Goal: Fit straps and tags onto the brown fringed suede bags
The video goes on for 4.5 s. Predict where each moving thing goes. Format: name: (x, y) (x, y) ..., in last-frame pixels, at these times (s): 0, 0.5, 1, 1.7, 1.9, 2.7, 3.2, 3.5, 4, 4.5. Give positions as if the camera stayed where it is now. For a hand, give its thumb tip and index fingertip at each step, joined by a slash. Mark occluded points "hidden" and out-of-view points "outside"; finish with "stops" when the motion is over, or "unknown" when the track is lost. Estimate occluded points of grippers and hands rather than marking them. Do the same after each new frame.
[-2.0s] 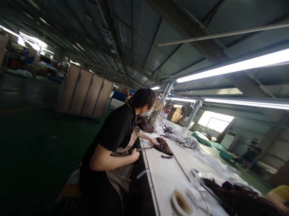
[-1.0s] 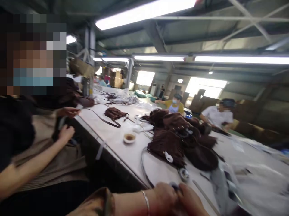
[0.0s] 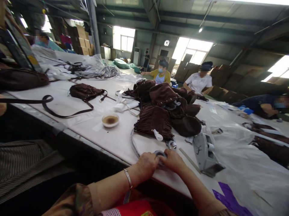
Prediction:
coiled grey wrapped strap: (159, 156) (155, 154) (151, 155) (155, 154) stops
small paper strip: (189, 160) (189, 160) (189, 160) (185, 151) (187, 153) (186, 154) (187, 153) stops
left hand: (158, 165)/(158, 162) (153, 163)/(150, 158) (148, 163)/(147, 157) (153, 162)/(152, 160) stops
right hand: (161, 155)/(164, 156) (157, 152)/(159, 153) (154, 151)/(155, 152) (190, 156)/(188, 156) (190, 156)/(189, 159) (190, 156)/(189, 159) (192, 156)/(190, 158) (191, 155)/(189, 156) (190, 156)/(188, 158) (192, 154)/(189, 154)

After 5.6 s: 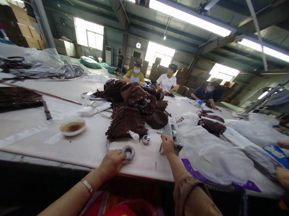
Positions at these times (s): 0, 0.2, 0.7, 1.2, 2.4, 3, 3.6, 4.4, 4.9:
coiled grey wrapped strap: (129, 153) (129, 153) (129, 152) (130, 149) (141, 151) (142, 154) (142, 158) (141, 175) (139, 176)
small paper strip: (161, 144) (158, 138) (155, 138) (146, 150) (137, 147) (138, 151) (140, 164) (141, 173) hidden
left hand: (126, 161)/(124, 160) (126, 161)/(125, 160) (126, 160)/(124, 160) (128, 155)/(127, 156) (139, 156)/(138, 161) (140, 160)/(137, 164) (141, 162)/(134, 166) (140, 182)/(134, 181) (140, 181)/(132, 182)
right hand: (163, 135)/(162, 140) (161, 137)/(162, 138) (156, 145)/(155, 145) (150, 149)/(148, 155) (143, 155)/(141, 156) (143, 160)/(142, 168) (148, 176)/(137, 172) (142, 171)/(141, 163) (140, 177)/(140, 181)

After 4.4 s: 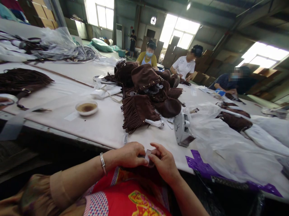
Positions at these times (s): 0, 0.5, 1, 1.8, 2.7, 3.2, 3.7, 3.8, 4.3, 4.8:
coiled grey wrapped strap: (148, 158) (146, 158) (148, 155) (151, 149) (155, 143) (157, 145) (156, 145) (156, 145) (155, 141) (154, 139)
small paper strip: (148, 156) hidden hidden (149, 152) (153, 147) (155, 150) (155, 149) (155, 149) (154, 145) (153, 145)
left hand: (147, 164)/(141, 162) (147, 163)/(139, 162) (150, 165)/(143, 162) (150, 155)/(145, 159) (158, 148)/(152, 152) (159, 151)/(156, 153) (158, 150)/(155, 152) (158, 149)/(155, 152) (157, 147)/(154, 151) (152, 149)/(151, 149)
right hand: (149, 154)/(149, 147) (147, 159)/(147, 163) (150, 157)/(150, 162) (152, 156)/(150, 155) (193, 136)/(190, 132) (193, 132)/(191, 134) (196, 135)/(193, 137) (194, 137)/(191, 140) (180, 146)/(178, 149) (155, 147)/(154, 152)

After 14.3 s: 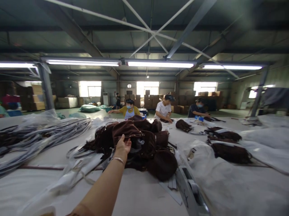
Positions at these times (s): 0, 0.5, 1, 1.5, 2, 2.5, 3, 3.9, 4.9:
brown suede drawstring bag with eyelets: (128, 134) (126, 134) (139, 185) (149, 213) (136, 169) (133, 192) (132, 200) (133, 204) outside
left hand: (124, 135)/(125, 137) (126, 133)/(126, 132) (123, 160)/(126, 159) outside/(146, 213) (140, 188)/(145, 184) outside/(134, 215) outside unknown

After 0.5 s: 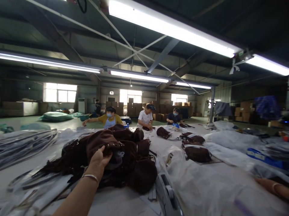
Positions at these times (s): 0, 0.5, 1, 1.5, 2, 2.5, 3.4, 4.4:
brown suede drawstring bag with eyelets: (105, 147) (116, 205) outside (114, 187) outside outside outside outside
left hand: (105, 147)/(105, 145) (99, 178)/(103, 177) outside (116, 207)/(123, 201) outside outside unknown

